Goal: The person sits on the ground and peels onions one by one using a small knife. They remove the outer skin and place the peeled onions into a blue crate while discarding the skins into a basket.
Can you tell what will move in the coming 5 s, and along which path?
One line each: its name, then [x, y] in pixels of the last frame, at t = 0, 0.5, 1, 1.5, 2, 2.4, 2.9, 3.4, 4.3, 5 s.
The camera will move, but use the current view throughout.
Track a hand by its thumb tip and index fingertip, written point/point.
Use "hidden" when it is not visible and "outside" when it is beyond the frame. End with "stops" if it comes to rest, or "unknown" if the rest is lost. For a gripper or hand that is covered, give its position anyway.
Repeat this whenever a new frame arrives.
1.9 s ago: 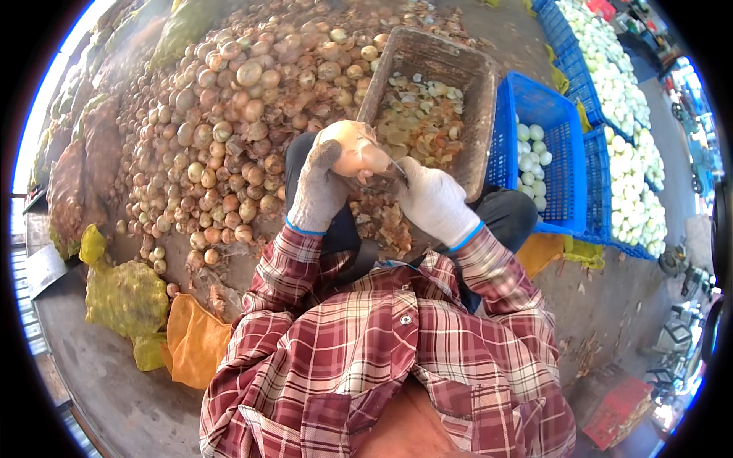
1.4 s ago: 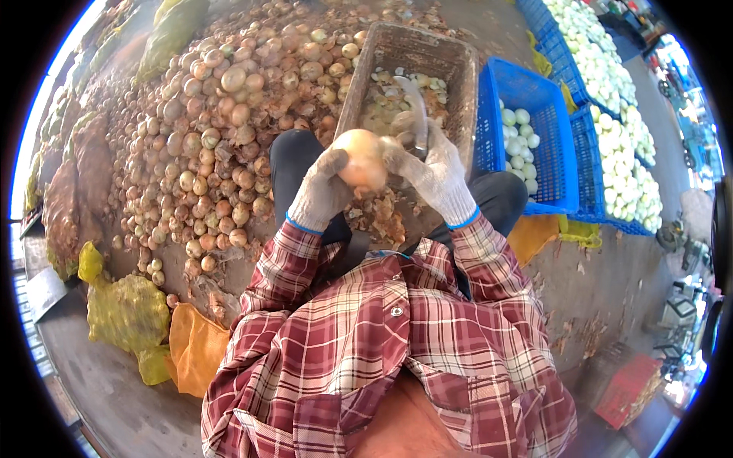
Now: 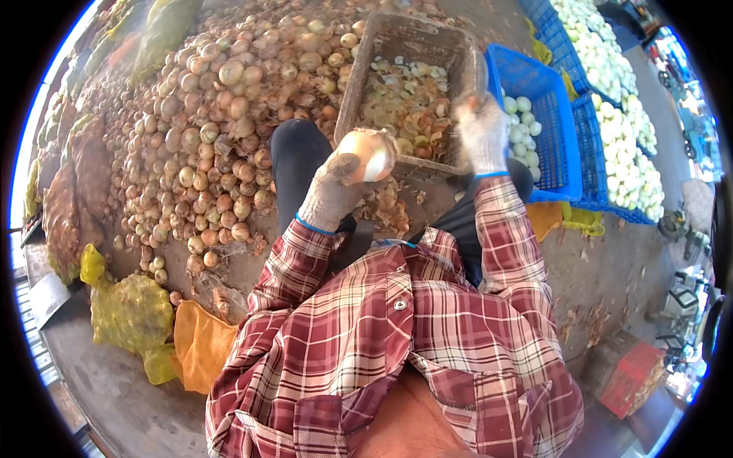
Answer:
first onion: [366, 155] [370, 155] [380, 167] [357, 128] [346, 136] [353, 129] [353, 123] [374, 136] [387, 126] [362, 132]
small curved knife with wooden handle: [419, 128] [388, 159] [402, 169] [408, 142] [385, 159] [405, 145] [414, 150] [411, 106] [436, 97] [467, 105]
left hand: [350, 156]/[375, 133] [364, 158]/[381, 136] [375, 170]/[391, 148] [357, 140]/[363, 107] [380, 149]/[328, 111] [366, 135]/[349, 103] [340, 132]/[359, 97] [360, 147]/[368, 113] [372, 133]/[376, 109] [325, 125]/[376, 109]
right hand: [455, 106]/[460, 93] [409, 172]/[413, 162] [414, 164]/[416, 156] [416, 165]/[418, 142] [399, 181]/[404, 160] [396, 166]/[386, 166] [395, 164]/[413, 139] [392, 134]/[401, 117] [408, 119]/[412, 110] [449, 107]/[443, 103]

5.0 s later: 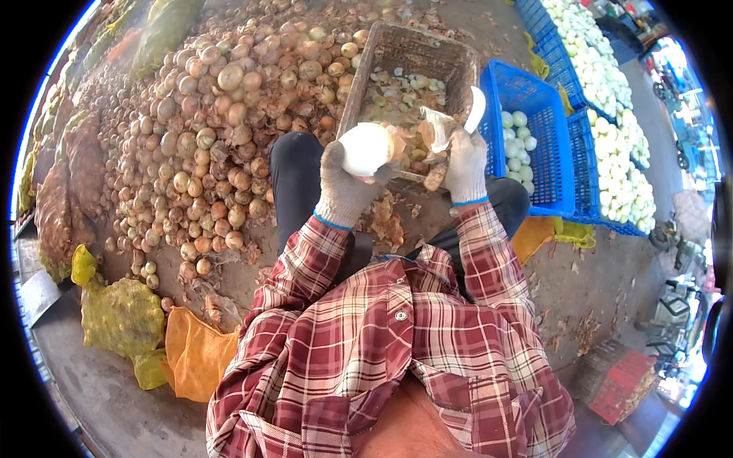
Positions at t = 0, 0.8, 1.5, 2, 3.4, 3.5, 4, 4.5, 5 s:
first onion: [366, 149] [377, 152] [395, 167] [381, 159] [397, 163] [397, 163] [395, 170] [391, 178] [411, 159]
small curved knife with wooden handle: [470, 124] hidden hidden [415, 160] [432, 175] [421, 174] [411, 171] [421, 173] [432, 175]
left hand: [330, 141]/[380, 125] [375, 159]/[376, 127] [374, 168]/[419, 156] [355, 148]/[395, 146] [394, 173]/[392, 130] [399, 175]/[399, 135] [391, 153]/[396, 117] [389, 155]/[392, 134] [408, 133]/[397, 137]
right hand: [452, 125]/[446, 121] [393, 177]/[405, 128] [417, 175]/[402, 166] [413, 176]/[404, 180] [447, 195]/[439, 189] [436, 194]/[429, 183] [426, 182]/[425, 179] [424, 188]/[423, 187] [446, 178]/[441, 168]

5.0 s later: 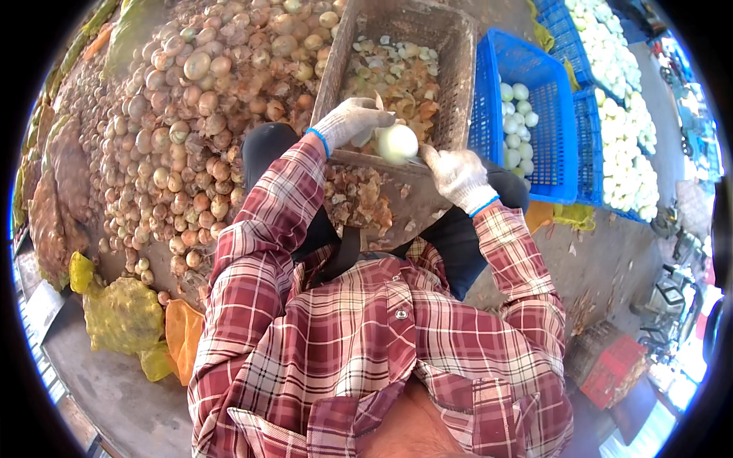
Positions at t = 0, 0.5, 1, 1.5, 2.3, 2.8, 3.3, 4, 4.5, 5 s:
first onion: [396, 143] [466, 102] [587, 135] [466, 99] [478, 114] [556, 119] [483, 110] [519, 138] [533, 146] [572, 138]
small curved knife with wooden handle: [419, 160] [481, 141] [579, 162] [480, 144] [491, 165] [552, 164] [468, 152] [518, 184] [526, 188] [568, 161]
left hand: [391, 115]/[381, 117] [390, 96]/[367, 81] [236, 121]/[230, 115] [385, 134]/[361, 81] [402, 159]/[403, 154] [403, 116]/[390, 77] [453, 57]/[462, 64] [447, 51]/[461, 78] [479, 128]/[480, 137] [414, 100]/[397, 95]
right hand: [436, 164]/[430, 153] [469, 147]/[454, 138] [572, 154]/[571, 150] [471, 149]/[462, 137] [476, 169]/[462, 167] [537, 160]/[521, 152] [460, 152]/[461, 140] [514, 190]/[515, 196] [526, 198]/[527, 199] [570, 161]/[573, 162]

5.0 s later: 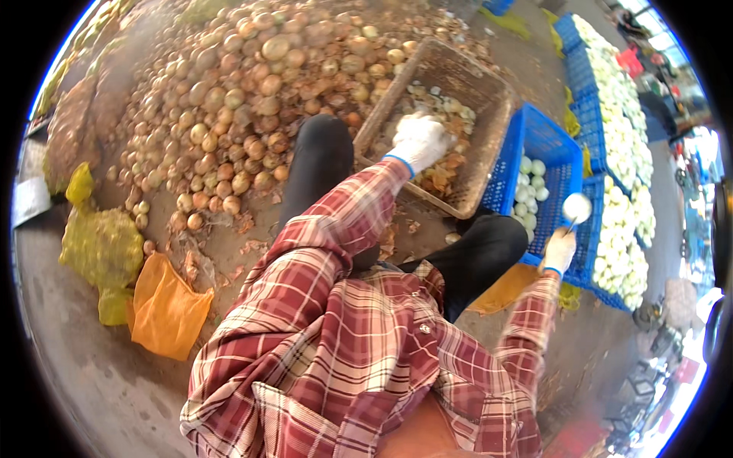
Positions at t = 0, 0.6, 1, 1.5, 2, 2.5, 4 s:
small curved knife with wooden handle: [568, 228] [435, 194] [387, 182] [391, 166] [389, 172] [376, 159] [459, 120]
second onion: hidden hidden hidden hidden [236, 209] [239, 158] [431, 90]
left hand: [451, 141]/[439, 133] [357, 93]/[342, 95] [260, 167]/[247, 167] [233, 204]/[223, 210] [245, 204]/[228, 209] [221, 162]/[244, 149] [437, 99]/[431, 77]
right hand: [570, 228]/[573, 230] [427, 200]/[415, 206] [380, 202]/[372, 214] [387, 175]/[378, 184] [383, 183]/[375, 188] [361, 182]/[368, 169] [446, 128]/[436, 136]

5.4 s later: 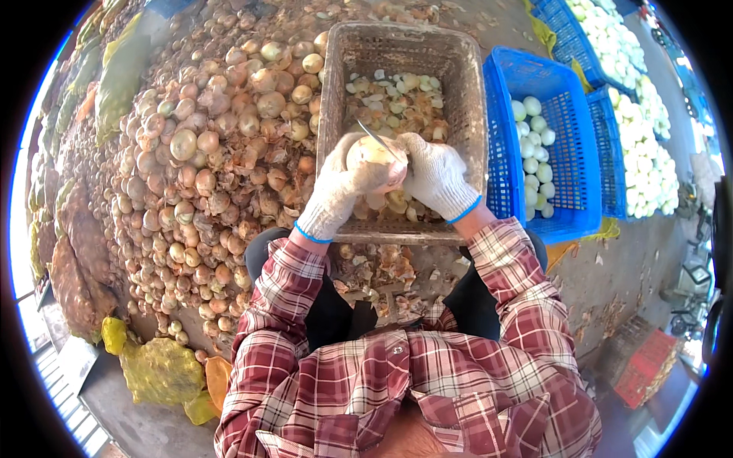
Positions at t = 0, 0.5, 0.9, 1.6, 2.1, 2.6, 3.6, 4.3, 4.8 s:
small curved knife with wooden handle: [381, 143] [400, 139] [371, 178] [389, 137] [386, 142] [436, 115] [387, 138] [406, 141] [420, 117]
second onion: [377, 163] [333, 128] [316, 119] [351, 131] [345, 125] [352, 126] [345, 126] [347, 127] [370, 132]
left hand: [374, 159]/[380, 142] [331, 129]/[323, 104] [297, 124]/[319, 103] [379, 147]/[322, 102] [374, 135]/[316, 104] [380, 139]/[333, 101] [341, 142]/[344, 98] [362, 135]/[337, 103] [381, 153]/[354, 107]
right hand: [400, 163]/[404, 149] [390, 166]/[380, 150] [378, 190]/[375, 173] [392, 161]/[397, 132] [392, 165]/[395, 146] [405, 147]/[401, 138] [400, 153]/[396, 123] [395, 166]/[386, 175] [404, 135]/[404, 125]

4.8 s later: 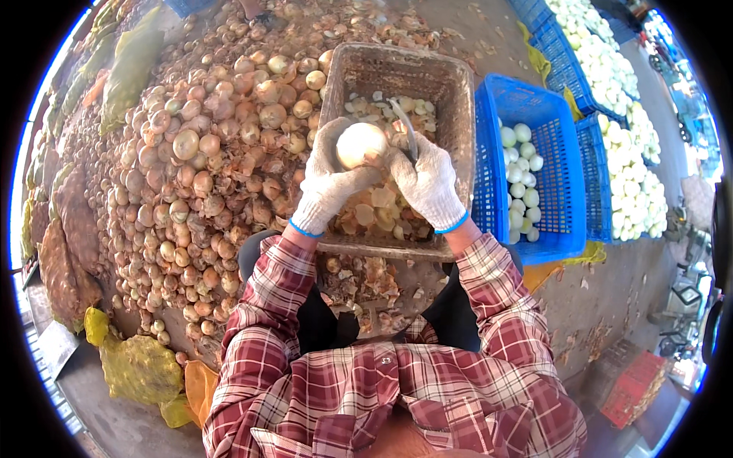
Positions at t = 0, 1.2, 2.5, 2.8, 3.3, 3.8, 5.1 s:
small curved knife with wooden handle: [409, 135] [430, 133] [430, 131] [427, 134] [449, 134] [381, 161] [409, 134]
second onion: [362, 147] [345, 153] [371, 146] [367, 155] [331, 150] [342, 147] [345, 151]
left hand: [371, 166]/[350, 122] [294, 156]/[357, 129] [351, 155]/[367, 125] [363, 158]/[371, 135] [298, 151]/[357, 125] [333, 148]/[350, 126] [328, 152]/[352, 129]
right hand: [393, 150]/[394, 142] [413, 151]/[414, 148] [408, 138]/[402, 138] [409, 141]/[399, 143] [432, 138]/[427, 133] [396, 174]/[391, 152] [379, 156]/[393, 124]

